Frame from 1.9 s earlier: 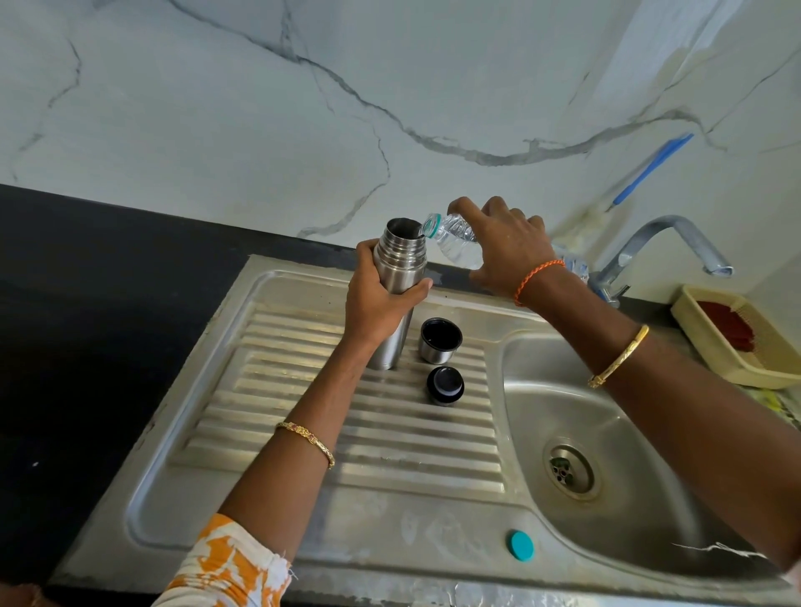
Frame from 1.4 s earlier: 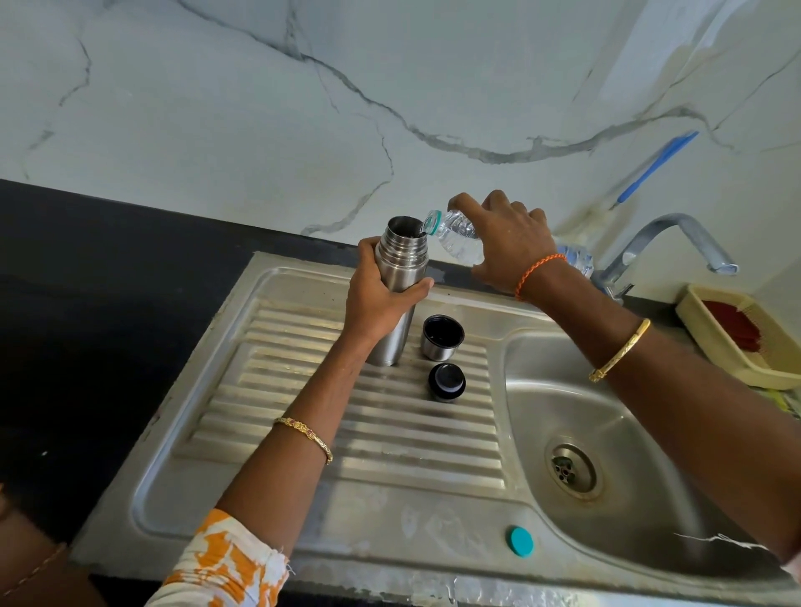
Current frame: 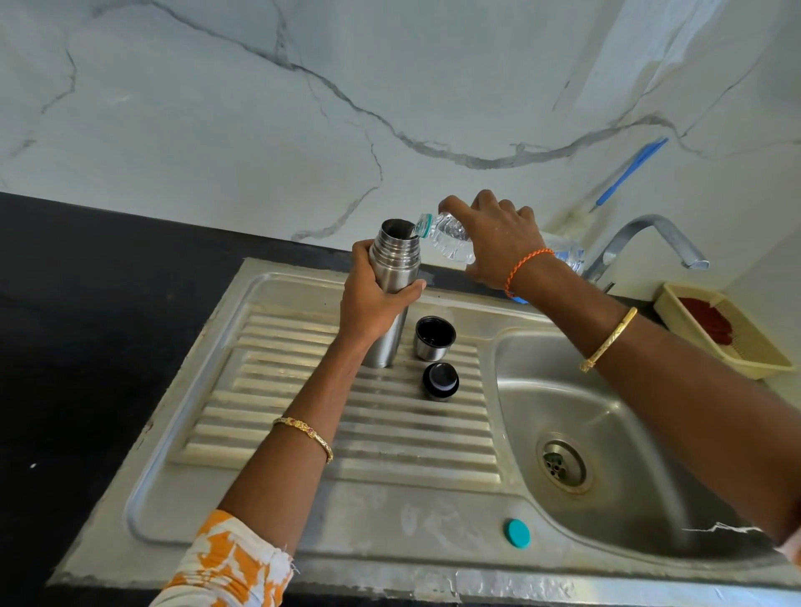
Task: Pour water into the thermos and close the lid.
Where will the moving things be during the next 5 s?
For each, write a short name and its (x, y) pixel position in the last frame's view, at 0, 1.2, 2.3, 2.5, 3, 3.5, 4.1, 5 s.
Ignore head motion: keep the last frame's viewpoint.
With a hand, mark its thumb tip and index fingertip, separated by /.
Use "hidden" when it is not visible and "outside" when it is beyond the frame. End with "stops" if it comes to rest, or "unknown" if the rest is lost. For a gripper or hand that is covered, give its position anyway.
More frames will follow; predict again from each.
clear plastic water bottle: (503, 244) (507, 244) (510, 238) (510, 238) (510, 236) (511, 235) (511, 233) (510, 228)
right hand: (472, 258)/(446, 203) (474, 257)/(445, 200) (475, 252)/(443, 197) (476, 249)/(443, 197) (475, 250)/(443, 196) (476, 247)/(443, 195) (477, 244)/(443, 192) (477, 236)/(440, 191)

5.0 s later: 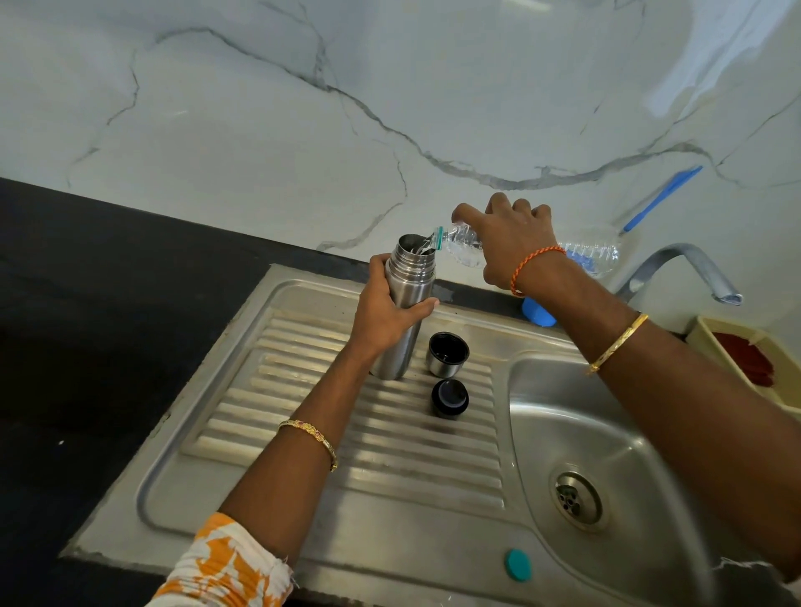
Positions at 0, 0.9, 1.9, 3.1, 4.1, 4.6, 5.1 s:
clear plastic water bottle: (527, 249) (529, 245) (529, 239) (526, 186) (499, 339) (426, 424) (425, 465)
teal bottle cap: (517, 564) (517, 564) (517, 564) (517, 564) (517, 564) (521, 574) (520, 446)
left hand: (436, 303)/(401, 260) (437, 304)/(400, 261) (436, 304)/(401, 260) (435, 305)/(401, 260) (495, 390)/(463, 331) (434, 468)/(421, 405) (426, 520)/(424, 445)
right hand: (494, 256)/(459, 209) (492, 254)/(457, 204) (493, 249)/(456, 204) (471, 228)/(437, 195) (481, 325)/(521, 297) (499, 562)/(512, 528) (522, 447)/(524, 431)

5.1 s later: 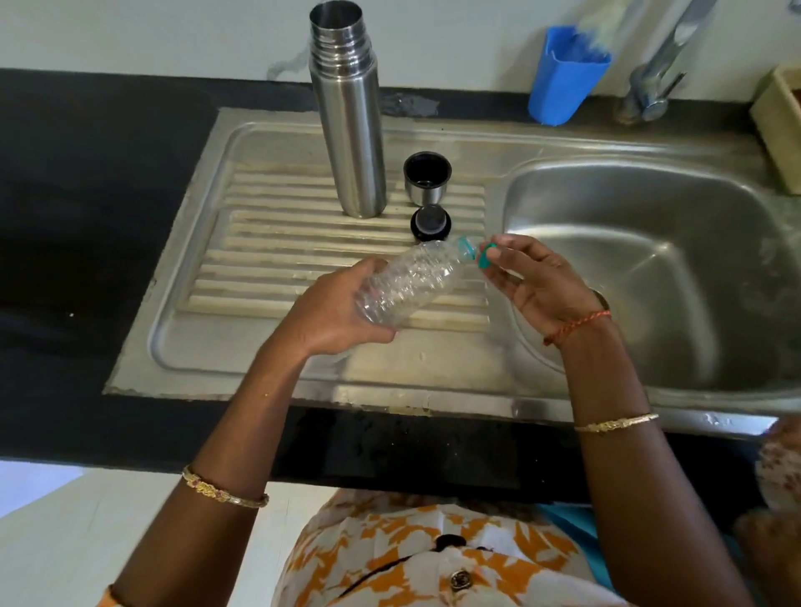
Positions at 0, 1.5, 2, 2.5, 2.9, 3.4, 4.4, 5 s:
clear plastic water bottle: (394, 290) (444, 249) (511, 151) outside (494, 25) (495, 27) (484, 27) (484, 27)
teal bottle cap: (486, 255) (523, 184) (551, 46) outside outside outside outside outside
black thermos stopper: (431, 223) (431, 223) (431, 223) (431, 223) (431, 223) (431, 223) (428, 225) (431, 41)
left hand: (398, 336)/(394, 272) (457, 296)/(437, 233) (531, 204)/(494, 160) (476, 67)/(474, 26) (458, 87)/(463, 56) (459, 84)/(466, 52) (375, 203)/(350, 184) (395, 149)/(320, 84)
right hand: (494, 257)/(498, 242) (489, 167)/(526, 192) (490, 166)/(506, 126) outside (472, 41)/(505, 12) (471, 36)/(500, 39) (423, 248)/(421, 206) (413, 83)/(436, 17)

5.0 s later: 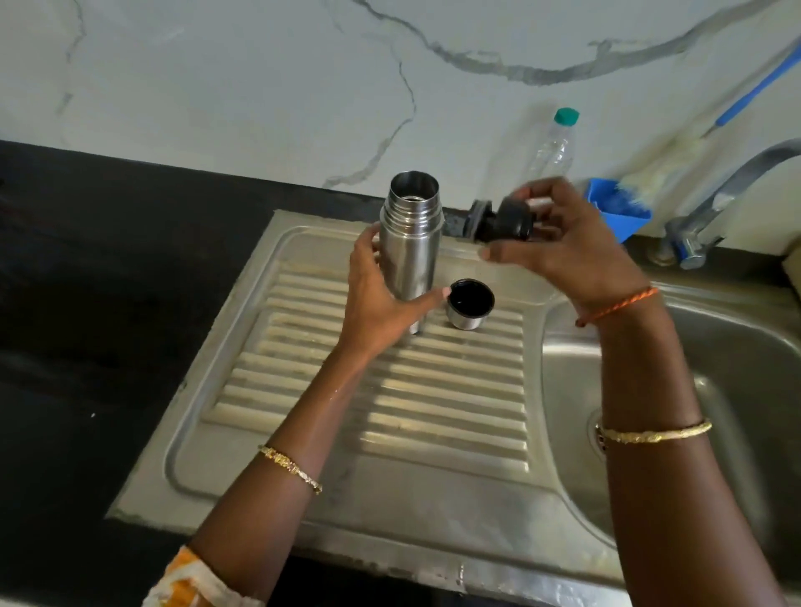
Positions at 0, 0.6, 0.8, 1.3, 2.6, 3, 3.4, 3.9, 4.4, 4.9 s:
black thermos stopper: (503, 221) (414, 160) (411, 169) (408, 186) (408, 196) (406, 192) (411, 192) (410, 187) (400, 192) (413, 194)
left hand: (449, 293)/(383, 224) (437, 286)/(404, 241) (436, 287)/(405, 244) (436, 287)/(407, 244) (437, 287)/(407, 245) (435, 285)/(405, 249) (435, 287)/(404, 252) (433, 291)/(411, 247) (431, 289)/(403, 252) (435, 290)/(402, 246)
right hand: (481, 254)/(509, 202) (418, 193)/(392, 124) (395, 191)/(409, 143) (420, 212)/(388, 150) (371, 172)/(447, 171) (406, 212)/(400, 162) (410, 225)/(406, 161) (396, 217)/(408, 145) (354, 200)/(383, 185) (371, 211)/(426, 156)

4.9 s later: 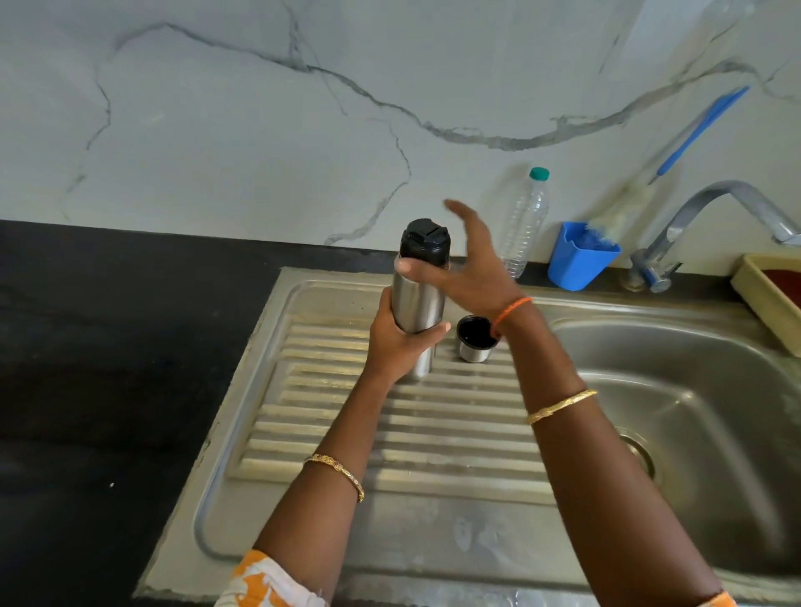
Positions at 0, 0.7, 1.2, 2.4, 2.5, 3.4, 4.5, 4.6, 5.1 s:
steel thermos cup lid: (476, 339) (480, 342) (498, 326) (429, 228) (423, 232) (418, 254) (422, 246) (416, 243) (419, 237)
right hand: (401, 256)/(438, 209) (469, 334)/(482, 341) (479, 310)/(499, 328) (426, 244)/(409, 181) (423, 232)/(418, 188) (377, 227)/(446, 239) (414, 259)/(396, 224) (404, 247)/(423, 213) (416, 241)/(441, 212)

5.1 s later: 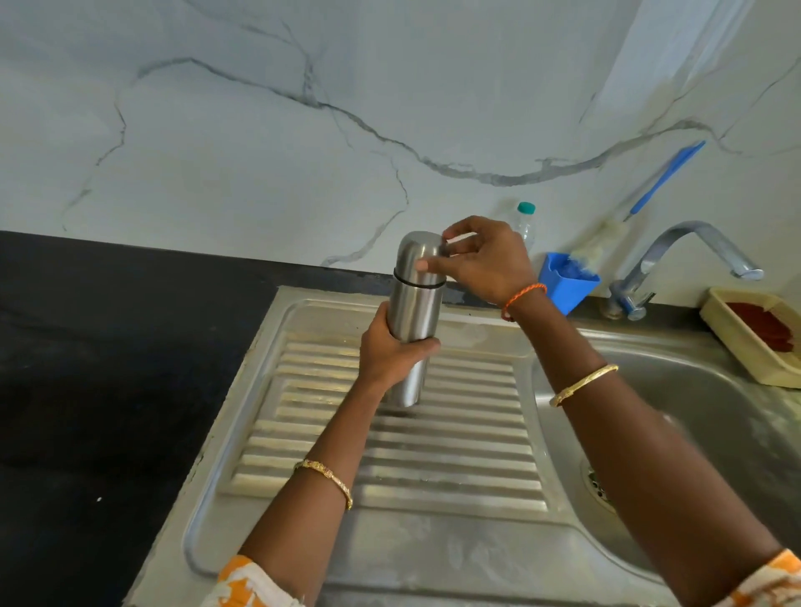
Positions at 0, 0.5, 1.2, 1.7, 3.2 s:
stainless steel thermos: (411, 328) (454, 372) (489, 405) (481, 356) (489, 322)
steel thermos cup lid: (421, 259) (487, 277) (519, 304) (518, 292) (507, 265)
left hand: (440, 342)/(411, 305) (486, 402)/(479, 364) (522, 439)/(507, 394) (518, 385)/(489, 331) (505, 341)/(480, 309)
right hand: (417, 264)/(439, 238) (465, 272)/(461, 248) (484, 328)/(483, 302) (474, 324)/(484, 305) (479, 296)/(485, 270)

